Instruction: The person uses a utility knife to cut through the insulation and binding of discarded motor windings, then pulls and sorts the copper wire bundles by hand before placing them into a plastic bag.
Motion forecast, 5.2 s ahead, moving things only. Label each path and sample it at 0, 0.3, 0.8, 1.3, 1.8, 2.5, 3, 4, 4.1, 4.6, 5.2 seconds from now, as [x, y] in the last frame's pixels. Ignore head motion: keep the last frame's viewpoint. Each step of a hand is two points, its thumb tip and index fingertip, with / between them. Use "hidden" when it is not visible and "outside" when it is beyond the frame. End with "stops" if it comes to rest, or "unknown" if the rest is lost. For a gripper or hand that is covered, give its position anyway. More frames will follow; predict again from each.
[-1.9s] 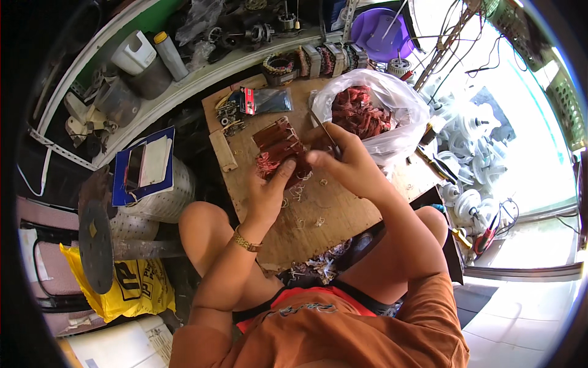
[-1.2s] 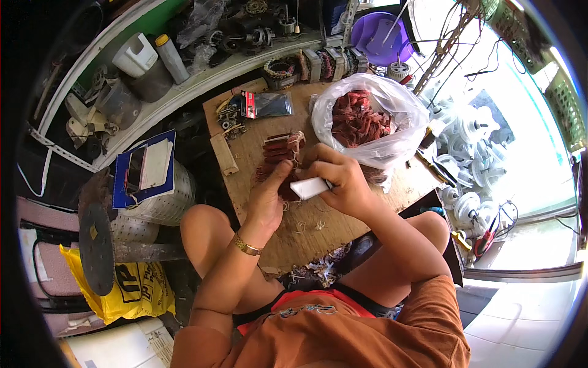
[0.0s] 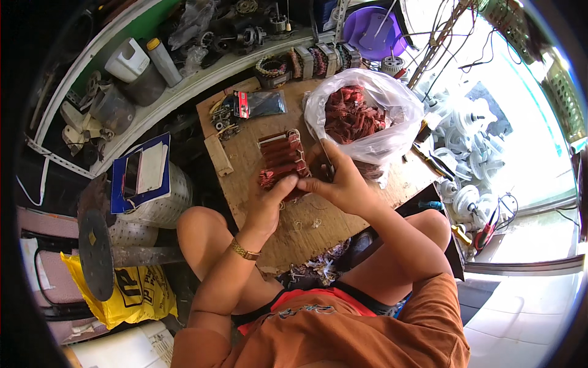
red-handled utility knife: [328, 161] [329, 162] [318, 178] [310, 176] [309, 166] [307, 167] [302, 169] [323, 161] [321, 167] [301, 165] [302, 171]
copper winding bundle: [283, 162] [284, 162] [284, 156] [280, 155] [272, 155] [269, 152] [263, 156] [284, 158] [281, 160] [271, 158] [274, 158]
left hand: [296, 178]/[290, 155] [296, 174]/[291, 156] [297, 180]/[292, 154] [298, 182]/[290, 157] [289, 172]/[280, 151] [268, 162]/[269, 150] [276, 173]/[272, 157] [276, 162]/[285, 152] [275, 163]/[283, 153] [268, 164]/[273, 151] [259, 171]/[273, 160]
right hand: [300, 182]/[310, 166] [301, 177]/[310, 167] [310, 186]/[317, 155] [301, 189]/[318, 169] [292, 175]/[311, 159] [299, 173]/[303, 146] [289, 178]/[303, 160] [311, 170]/[313, 159] [309, 170]/[314, 158] [297, 172]/[300, 148] [295, 176]/[296, 156]

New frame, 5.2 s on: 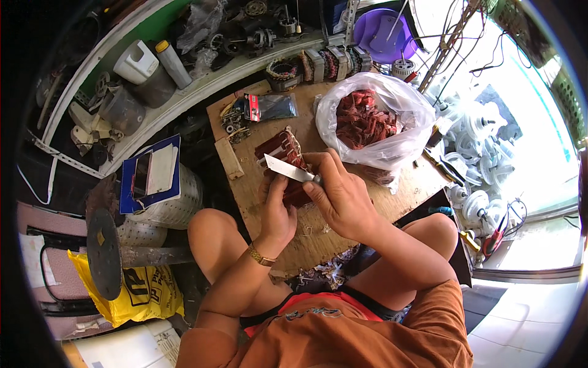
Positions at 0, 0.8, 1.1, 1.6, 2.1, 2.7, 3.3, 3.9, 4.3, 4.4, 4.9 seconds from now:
red-handled utility knife: [314, 178] [341, 171] [334, 159] [325, 172] [316, 169] [338, 165] [366, 182] [347, 206] stops
copper winding bundle: [286, 163] [301, 173] [301, 178] [297, 175] [292, 180] [306, 179] [299, 178] [302, 184] [321, 172] [319, 177] [312, 191]
left hand: [271, 175]/[284, 165] [277, 177]/[297, 163] [277, 167]/[303, 159] [279, 170]/[303, 157] [285, 178]/[300, 162] [306, 182]/[313, 166] [299, 178]/[304, 169] [308, 205]/[311, 190] [296, 196]/[287, 172] [300, 192]/[290, 164] [312, 202]/[303, 176]
right hand: [307, 183]/[309, 162] [330, 177]/[329, 160] [324, 166]/[331, 145] [317, 181]/[322, 161] [310, 181]/[314, 165] [328, 158]/[326, 169] [338, 164]/[343, 150] [316, 168]/[309, 170] [323, 172]/[326, 167] [321, 183]/[326, 174] [316, 180]/[319, 185]

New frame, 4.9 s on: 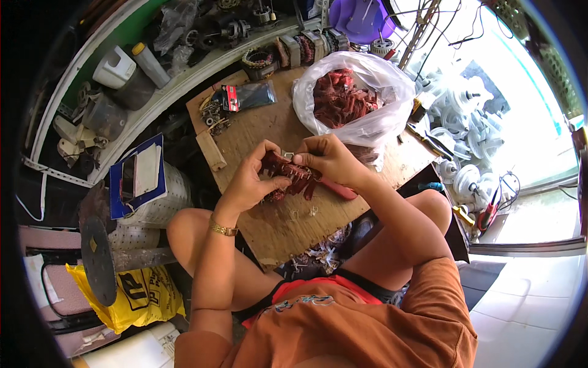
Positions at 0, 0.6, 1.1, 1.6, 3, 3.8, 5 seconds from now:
left hand: [292, 184]/[280, 158] [271, 149]/[270, 155] [268, 145]/[271, 156] [265, 157]/[275, 157] [288, 184]/[290, 177] [278, 161]/[275, 164] [283, 151]/[286, 164]
right hand: [293, 160]/[297, 166] [298, 168]/[305, 156] [293, 174]/[295, 159] [300, 164]/[291, 162] [299, 182]/[297, 173] [301, 165]/[306, 171] [296, 178]/[301, 161]

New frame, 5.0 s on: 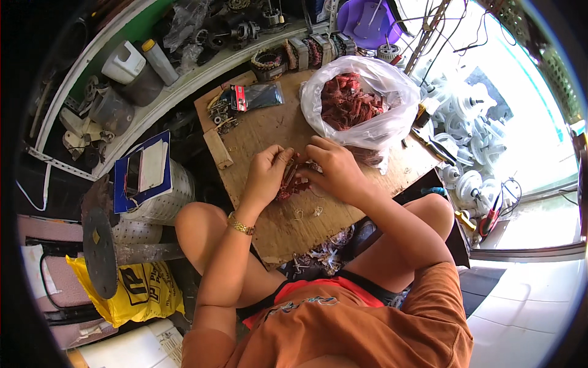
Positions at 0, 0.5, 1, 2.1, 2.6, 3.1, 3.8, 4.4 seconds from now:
copper winding bundle: [293, 171] [284, 147] [290, 161] [344, 155] [306, 148] [299, 158] [293, 138] [312, 145]
left hand: [290, 151]/[292, 163] [269, 139]/[277, 143] [276, 148]/[284, 152] [314, 132]/[322, 135] [299, 148]/[296, 144] [292, 151]/[304, 147] [304, 154]/[296, 131] [278, 139]/[290, 134]
right hand: [302, 177]/[308, 161] [319, 158]/[316, 157] [302, 162]/[311, 164] [351, 118]/[340, 131] [315, 127]/[308, 129] [317, 154]/[316, 145] [311, 143]/[315, 143] [321, 137]/[325, 134]

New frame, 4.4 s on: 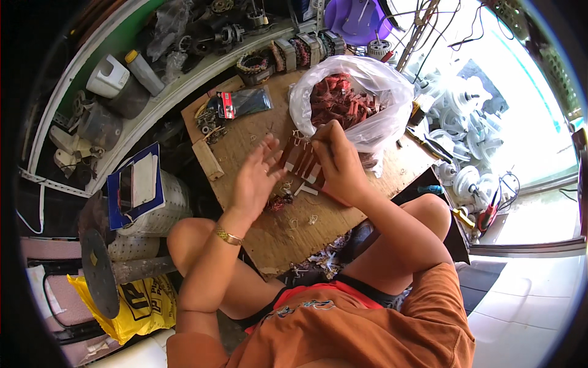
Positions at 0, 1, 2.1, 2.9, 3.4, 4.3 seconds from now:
copper winding bundle: [302, 157] [296, 184] [301, 188] [297, 157] [291, 161] [270, 158]
left hand: [266, 151]/[279, 145] [285, 164]/[277, 171] [304, 193]/[294, 174] [279, 153]/[293, 151] [273, 153]/[287, 145] [253, 155]/[268, 151]
right hand: [311, 148]/[315, 144] [293, 171]/[283, 170] [298, 190]/[290, 162] [299, 143]/[291, 140] [300, 151]/[290, 145] [285, 161]/[285, 153]

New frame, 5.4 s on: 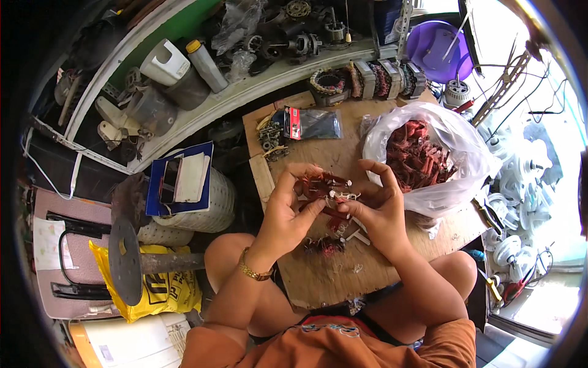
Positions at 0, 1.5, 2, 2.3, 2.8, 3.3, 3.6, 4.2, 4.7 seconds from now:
copper winding bundle: [328, 193] [295, 184] [324, 198] [330, 200] [326, 190] [324, 197] [324, 201] [327, 207] [331, 214]
left hand: [325, 202]/[317, 171] [281, 180]/[279, 177] [313, 204]/[307, 190] [322, 209]/[316, 196] [315, 194]/[314, 187] [318, 203]/[315, 184] [318, 207]/[316, 184] [318, 211]/[320, 185] [317, 218]/[319, 187]
right hand: [341, 204]/[360, 165] [395, 175]/[394, 155] [332, 202]/[332, 181] [337, 207]/[334, 192] [333, 207]/[332, 203] [334, 205]/[326, 196] [334, 206]/[327, 198] [327, 211]/[326, 211] [332, 217]/[332, 217]

